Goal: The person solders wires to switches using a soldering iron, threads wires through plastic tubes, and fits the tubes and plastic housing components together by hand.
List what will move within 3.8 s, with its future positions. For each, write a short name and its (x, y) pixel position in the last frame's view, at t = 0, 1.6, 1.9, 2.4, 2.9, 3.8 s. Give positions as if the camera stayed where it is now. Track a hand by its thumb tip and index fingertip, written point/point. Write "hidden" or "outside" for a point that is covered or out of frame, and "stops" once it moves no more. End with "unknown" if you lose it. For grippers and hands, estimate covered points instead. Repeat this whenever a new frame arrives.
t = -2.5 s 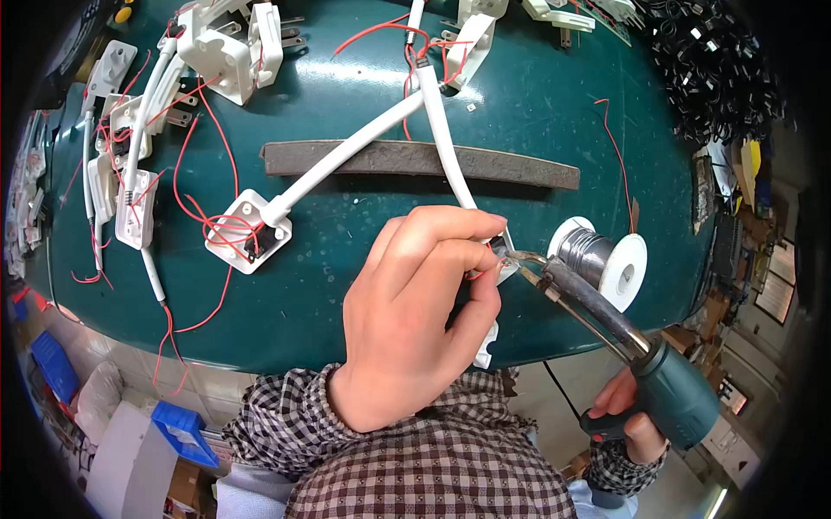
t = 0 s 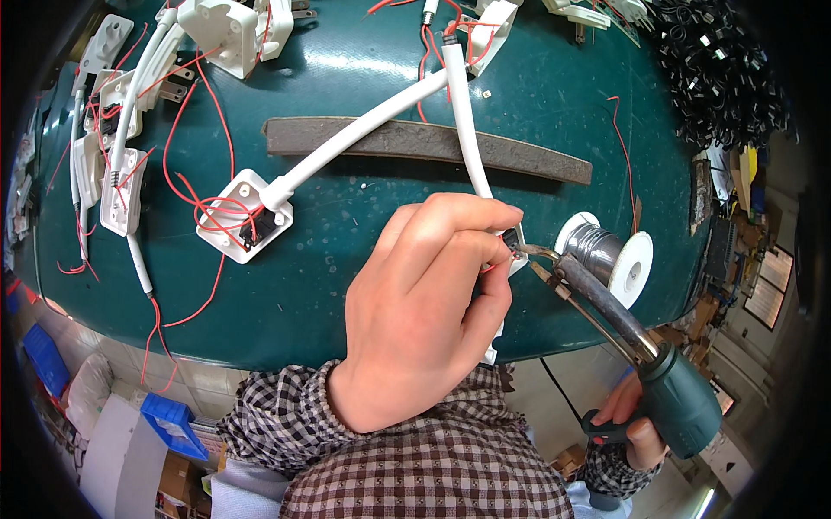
green soldering gun: (658, 367) (670, 371) (677, 373) (716, 371) (701, 344) (692, 306)
left hand: (486, 261)/(496, 253) (489, 262)/(497, 254) (487, 264)/(497, 256) (485, 262)/(498, 252) (482, 260)/(493, 252) (495, 303)/(491, 232)
right hand: (633, 428)/(629, 354) (648, 430)/(635, 387) (653, 430)/(646, 374) (717, 395)/(704, 355) (708, 347)/(702, 322) (689, 319)/(686, 293)

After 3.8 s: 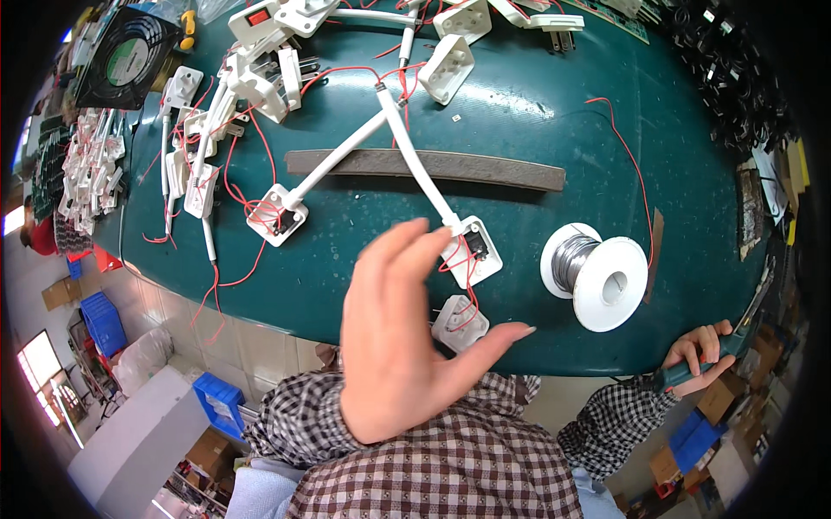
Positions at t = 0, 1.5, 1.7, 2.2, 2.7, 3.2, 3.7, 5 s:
green soldering gun: (732, 341) (728, 356) (730, 351) (731, 368) (736, 370) (729, 346) (736, 349) (739, 329)
white switch housing with tube: (470, 249) (294, 340) (280, 307) (213, 316) (87, 159) hidden hidden hidden
white switch housing with tube: hidden hidden hidden hidden hidden outside (463, 31) (613, 37)
left hand: (473, 303)/(445, 231) (323, 352)/(228, 292) (286, 331)/(255, 251) (232, 341)/(203, 281) (96, 169)/(82, 164) (111, 153)/(98, 109) (436, 29)/(417, 0) (525, 46)/(558, 41)
right hand: (729, 357)/(727, 325) (732, 344)/(731, 315) (732, 340)/(732, 311) (731, 331)/(732, 303) (726, 340)/(726, 312) (719, 340)/(718, 315) (716, 342)/(716, 311) (754, 309)/(731, 287)

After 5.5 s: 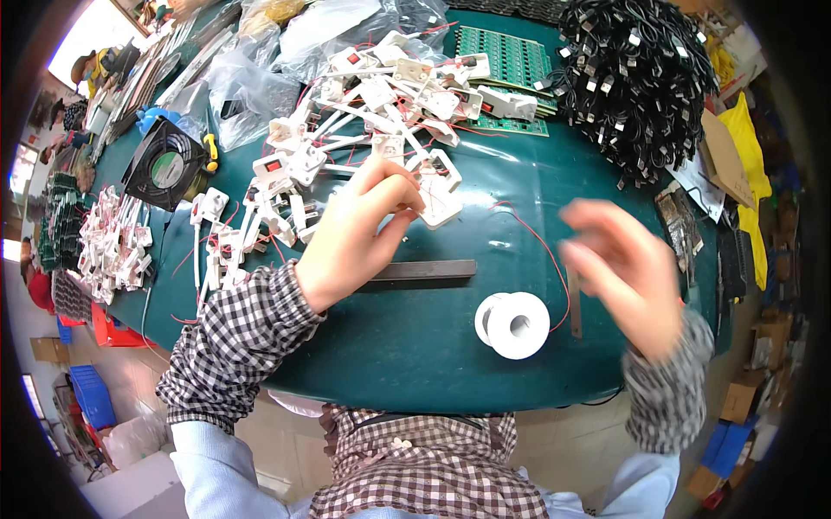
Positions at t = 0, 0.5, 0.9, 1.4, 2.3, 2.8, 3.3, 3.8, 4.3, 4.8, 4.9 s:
white switch housing with tube: (436, 186) (487, 238) (486, 268) (518, 248) (436, 330) (439, 338) (436, 331) stops
long red wire: hidden hidden (435, 100) (485, 58) (525, 104) (586, 129) (596, 149) (591, 168) (574, 143) (574, 165) (570, 164)
left hand: (407, 214)/(418, 207) (426, 277)/(442, 271) (450, 262)/(453, 253) (414, 239)/(425, 216) (459, 305)/(467, 284) (462, 309)/(469, 288) (457, 304)/(467, 283) stops
right hand: (581, 249)/(584, 221) (509, 229)/(502, 208) (513, 262)/(505, 225) (540, 253)/(531, 213) (537, 132)/(511, 135) (555, 168)/(551, 162) (540, 205)/(544, 187) (534, 206)/(541, 190) (536, 197)/(535, 176) (535, 208)/(537, 193) (534, 208)/(537, 190)

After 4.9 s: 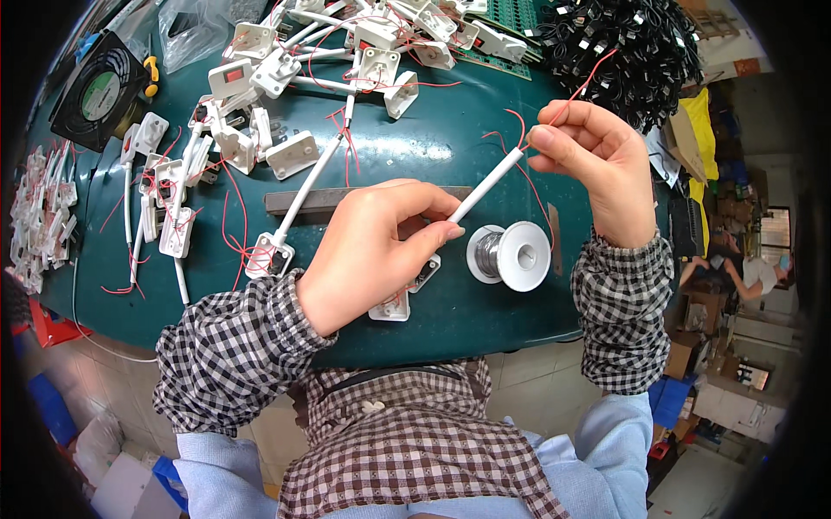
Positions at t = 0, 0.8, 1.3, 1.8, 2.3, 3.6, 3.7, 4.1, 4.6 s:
white switch housing with tube: (423, 267) (422, 267) (407, 265) (405, 264) (397, 259) (435, 299) (433, 295) (428, 293) (390, 260)
long red wire: (579, 92) (576, 133) (571, 120) (583, 148) (580, 124) (570, 158) (569, 156) (563, 156) (571, 167)
left hand: (445, 230)/(450, 210) (431, 268)/(441, 227) (420, 268)/(426, 239) (418, 267)/(425, 240) (413, 262)/(424, 229) (463, 266)/(459, 263) (458, 262)/(455, 259) (456, 259)/(452, 259) (433, 246)/(430, 236)
right hand: (542, 127)/(538, 113) (512, 167)/(522, 145) (546, 161)/(539, 133) (547, 154)/(537, 139) (538, 156)/(546, 136) (545, 146)/(548, 132) (547, 141)/(548, 130) (548, 142)/(538, 132) (537, 175)/(527, 167)

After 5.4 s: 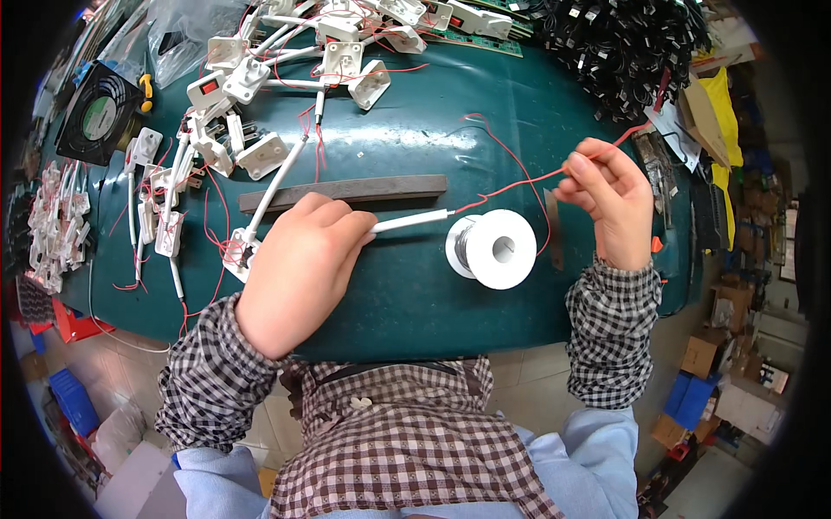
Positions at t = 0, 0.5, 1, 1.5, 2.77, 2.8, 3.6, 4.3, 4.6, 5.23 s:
white switch housing with tube: (367, 231) (326, 207) (326, 207) (326, 207) (268, 297) (259, 309) (259, 309) (259, 309) (262, 318) (253, 321)
long red wire: (566, 170) (606, 251) (570, 270) (541, 316) (543, 303) (544, 303) (515, 325) (569, 302) (554, 294) (546, 278)
left hand: (362, 238)/(371, 218) (478, 280)/(482, 272) (446, 311)/(447, 301) (509, 255)/(504, 257) (429, 256)/(422, 229) (438, 264)/(430, 236) (313, 227)/(317, 224) (403, 239)/(414, 216) (397, 256)/(414, 235) unknown
right hand: (577, 158)/(575, 148) (580, 247)/(574, 231) (621, 237)/(605, 231) (528, 272)/(530, 262) (544, 312)/(543, 312) (548, 310)/(546, 311) (523, 329)/(517, 334) (578, 310)/(583, 315) (568, 301)/(577, 301) (565, 288)/(573, 283)

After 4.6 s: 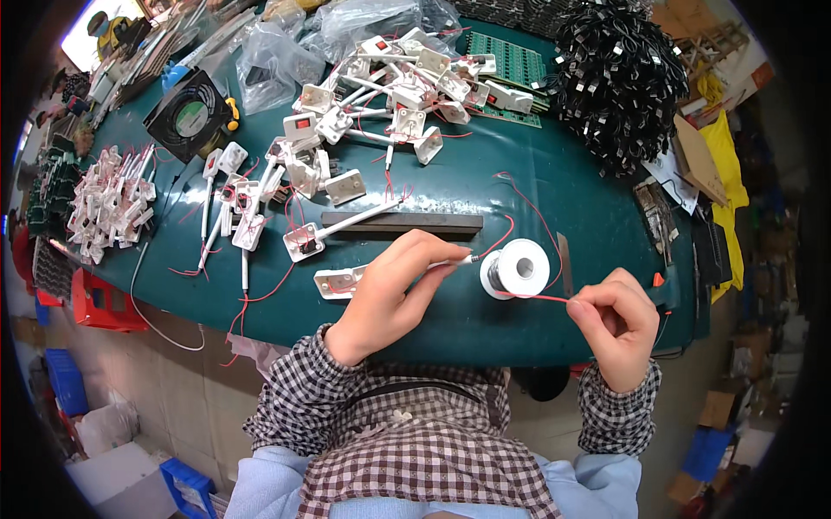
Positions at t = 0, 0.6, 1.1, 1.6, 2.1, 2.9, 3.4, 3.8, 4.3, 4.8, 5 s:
white switch housing with tube: (365, 278) (358, 279) (353, 280) (352, 281) (320, 296) (326, 280) (337, 284) (332, 280) (322, 284) (350, 280) (355, 280)
long red wire: (564, 300) (556, 285) (550, 288) (555, 285) (540, 292) (509, 278) (514, 294) (507, 287) (537, 289) (563, 297) (562, 288)
right hand: (574, 305)/(581, 304) (571, 293)/(576, 287) (567, 294)/(573, 288) (571, 293)/(577, 287) (553, 305)/(557, 295) (513, 289)/(515, 270) (498, 294)/(503, 281) (507, 298)/(513, 278) (544, 293)/(548, 282) (562, 304)/(568, 295) (562, 296)/(569, 289)

